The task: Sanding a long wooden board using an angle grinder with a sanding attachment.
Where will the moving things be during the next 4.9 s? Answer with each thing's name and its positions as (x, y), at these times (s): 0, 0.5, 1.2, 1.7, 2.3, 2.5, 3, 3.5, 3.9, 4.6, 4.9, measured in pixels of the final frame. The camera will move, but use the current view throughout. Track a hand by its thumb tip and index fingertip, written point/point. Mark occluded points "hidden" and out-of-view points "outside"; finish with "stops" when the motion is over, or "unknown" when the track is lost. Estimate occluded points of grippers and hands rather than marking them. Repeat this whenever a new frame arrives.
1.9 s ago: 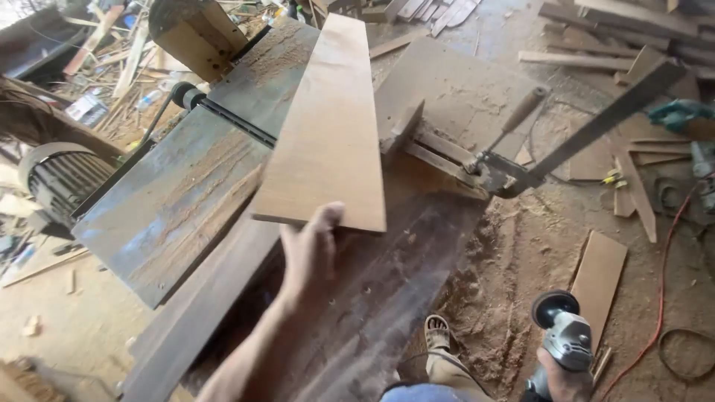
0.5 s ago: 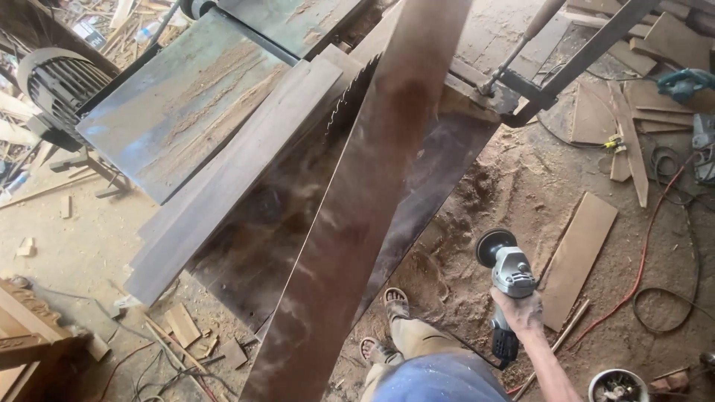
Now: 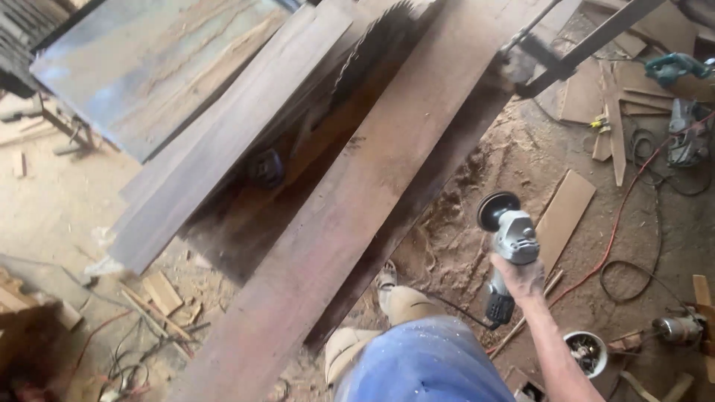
long wooden board: hidden hidden (282, 288) (297, 281) (310, 275) (310, 271) (298, 276) (302, 275) (311, 275) (310, 271) (287, 282)
angle grinder with sanding disc: (513, 248) (479, 302) (501, 303) (345, 269) (495, 107) (507, 95) (383, 198) (360, 205) (479, 111) (443, 143) (340, 219)
right hand: (484, 255)/(497, 247) (459, 313)/(476, 290) (481, 321)/(495, 310) (349, 291)/(366, 268) (487, 124)/(490, 120) (498, 110)/(501, 109) (381, 223)/(397, 202) (356, 227)/(380, 208) (470, 129)/(474, 125) (426, 172)/(445, 160) (336, 241)/(360, 217)

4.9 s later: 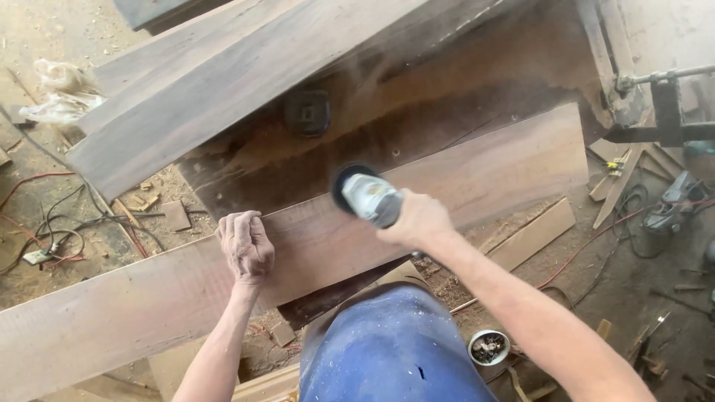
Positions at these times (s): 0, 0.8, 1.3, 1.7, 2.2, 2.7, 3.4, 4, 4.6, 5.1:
long wooden board: (296, 251) (320, 240) (327, 240) (319, 241) (303, 249) (311, 240) (320, 240) (307, 242) (319, 242) (327, 238)
angle grinder with sanding disc: (380, 205) (524, 166) (616, 147) (520, 209) (383, 252) (574, 196) (553, 211) (412, 263) (601, 205) (608, 196)
left hand: (253, 219)/(260, 216) (279, 217)/(271, 216) (276, 218)/(267, 218) (279, 218)/(270, 217) (279, 219)/(270, 215) (274, 214)/(269, 217) (274, 216)/(273, 220) stops
right hand: (370, 233)/(401, 210) (500, 191)/(514, 183) (595, 158)/(601, 153) (490, 229)/(511, 221) (384, 278)/(407, 253) (542, 212)/(556, 206) (531, 228)/(541, 225) (406, 288)/(429, 270) (568, 217)/(577, 211) (587, 206)/(590, 203)

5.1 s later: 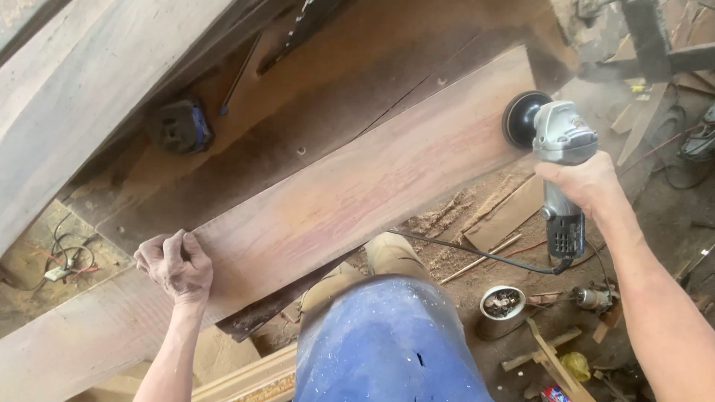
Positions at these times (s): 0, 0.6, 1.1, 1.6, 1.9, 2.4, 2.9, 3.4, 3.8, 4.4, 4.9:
long wooden board: (251, 246) (246, 251) (247, 247) (258, 243) (265, 241) (252, 251) (236, 257) (252, 251) (234, 258) (185, 285) (240, 257)
angle grinder with sanding disc: (563, 156) (360, 263) (421, 251) (552, 189) (576, 177) (426, 243) (324, 259) (545, 140) (408, 187) (282, 242) (508, 145)
left hand: (185, 234)/(187, 237) (189, 232)/(185, 237) (191, 233)/(186, 233) (187, 233)/(189, 234) (186, 235)/(189, 234) (190, 237)/(186, 235) (189, 236)/(184, 235) (186, 238)/(188, 239) (182, 245)/(183, 237) (153, 268)/(154, 251) (194, 246)/(186, 247)
right hand: (537, 173)/(544, 167) (346, 294)/(379, 269) (398, 281)/(425, 260) (527, 209)/(537, 197) (554, 191)/(562, 186) (395, 273)/(425, 254) (316, 291)/(351, 264) (521, 159)/(534, 148) (381, 219)/(410, 200) (264, 278)/(302, 249) (483, 166)/(497, 154)

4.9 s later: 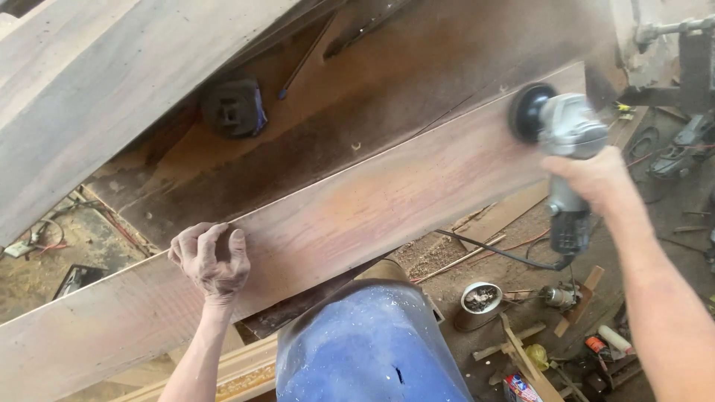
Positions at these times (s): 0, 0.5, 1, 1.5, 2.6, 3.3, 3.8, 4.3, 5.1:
long wooden board: (285, 243) (285, 243) (276, 248) (286, 240) (212, 272) (270, 260) (252, 259) (225, 262) (288, 254)
angle grinder with sanding disc: (571, 151) (543, 143) (338, 218) (580, 116) (128, 328) (391, 276) (354, 272) (136, 281) (452, 260)
left hand: (238, 229)/(227, 229) (231, 237)/(230, 230) (233, 233)/(224, 224) (241, 232)/(230, 226) outside (45, 247)/(30, 257) (45, 243)/(31, 259) (39, 245)/(32, 253) (40, 242)/(39, 254)
right hand: (544, 169)/(556, 158) (522, 165)/(527, 153) (344, 248)/(374, 216) (552, 142)/(559, 135) (120, 366)/(173, 324) (358, 291)/(386, 282) (329, 289)/(350, 282) (120, 317)/(175, 290) (422, 274)/(437, 264)

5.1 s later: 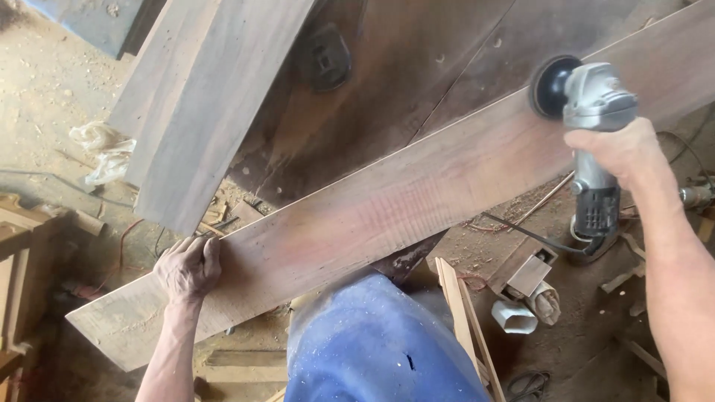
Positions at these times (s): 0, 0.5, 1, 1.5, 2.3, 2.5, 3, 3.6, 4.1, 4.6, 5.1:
long wooden board: (402, 199) (359, 217) (380, 210) (403, 200) (358, 219) (371, 213) (398, 201) (368, 219) (377, 204) (378, 206) (358, 216)
angle grinder with sanding disc: (595, 125) (394, 233) (394, 241) (595, 150) (296, 242) (322, 225) (585, 162) (375, 252) (443, 259) (573, 216) (411, 271)
left hand: (209, 239)/(211, 251) (211, 243)/(205, 255) (210, 241)/(203, 256) (204, 240)/(200, 266) (203, 242)/(197, 255) (197, 244)/(191, 259) (196, 242)/(191, 265) (196, 246)/(190, 264) (195, 242)/(186, 263) (191, 243)/(193, 266) (198, 244)/(189, 261)
right hand: (564, 153)/(575, 139) (370, 268)/(401, 244) (371, 277)/(399, 256) (563, 173)/(577, 161) (294, 275)/(328, 247) (314, 258)/(348, 235) (553, 181)/(562, 172) (360, 286)/(388, 264) (419, 289)/(442, 275) (547, 227)/(556, 221) (384, 301)/(414, 286)

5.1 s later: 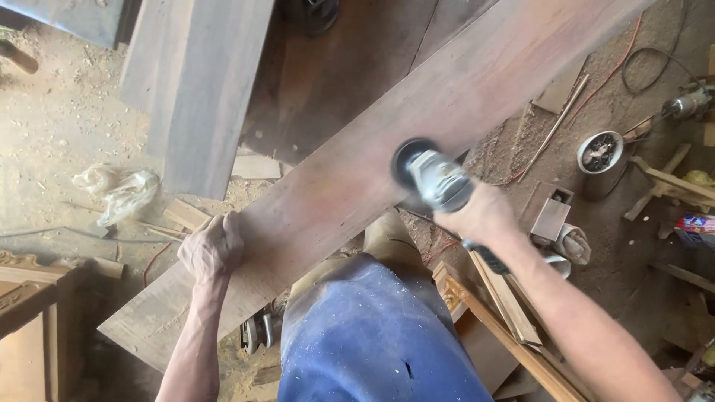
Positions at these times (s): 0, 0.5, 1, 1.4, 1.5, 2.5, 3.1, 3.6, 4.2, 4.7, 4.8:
long wooden board: (380, 159) (379, 163) (399, 147) (395, 146) (397, 144) (399, 141) (409, 140) (406, 129) (430, 115) (477, 66) (481, 73)
angle grinder with sanding disc: (447, 190) (458, 204) (600, 104) (608, 45) (588, 54) (565, 72) (591, 76) (393, 173) outside outside (548, 26)
left hand: (231, 215)/(226, 237) (228, 213)/(225, 237) (218, 219)/(225, 245) (215, 214)/(219, 238) (218, 212)/(219, 241) (217, 214)/(219, 241) (215, 218)/(222, 237) (221, 204)/(223, 223) (235, 200)/(227, 202) (341, 138)/(338, 135) (428, 134)/(412, 124)
right hand: (428, 224)/(452, 206) (437, 231)/(460, 216) (577, 119)/(586, 109) (588, 69)/(591, 58) (566, 81)/(571, 72) (536, 101)/(552, 90) (571, 99)/(581, 96) (405, 201)/(425, 171) outside (555, 9)/(558, 7) (518, 42)/(522, 36)

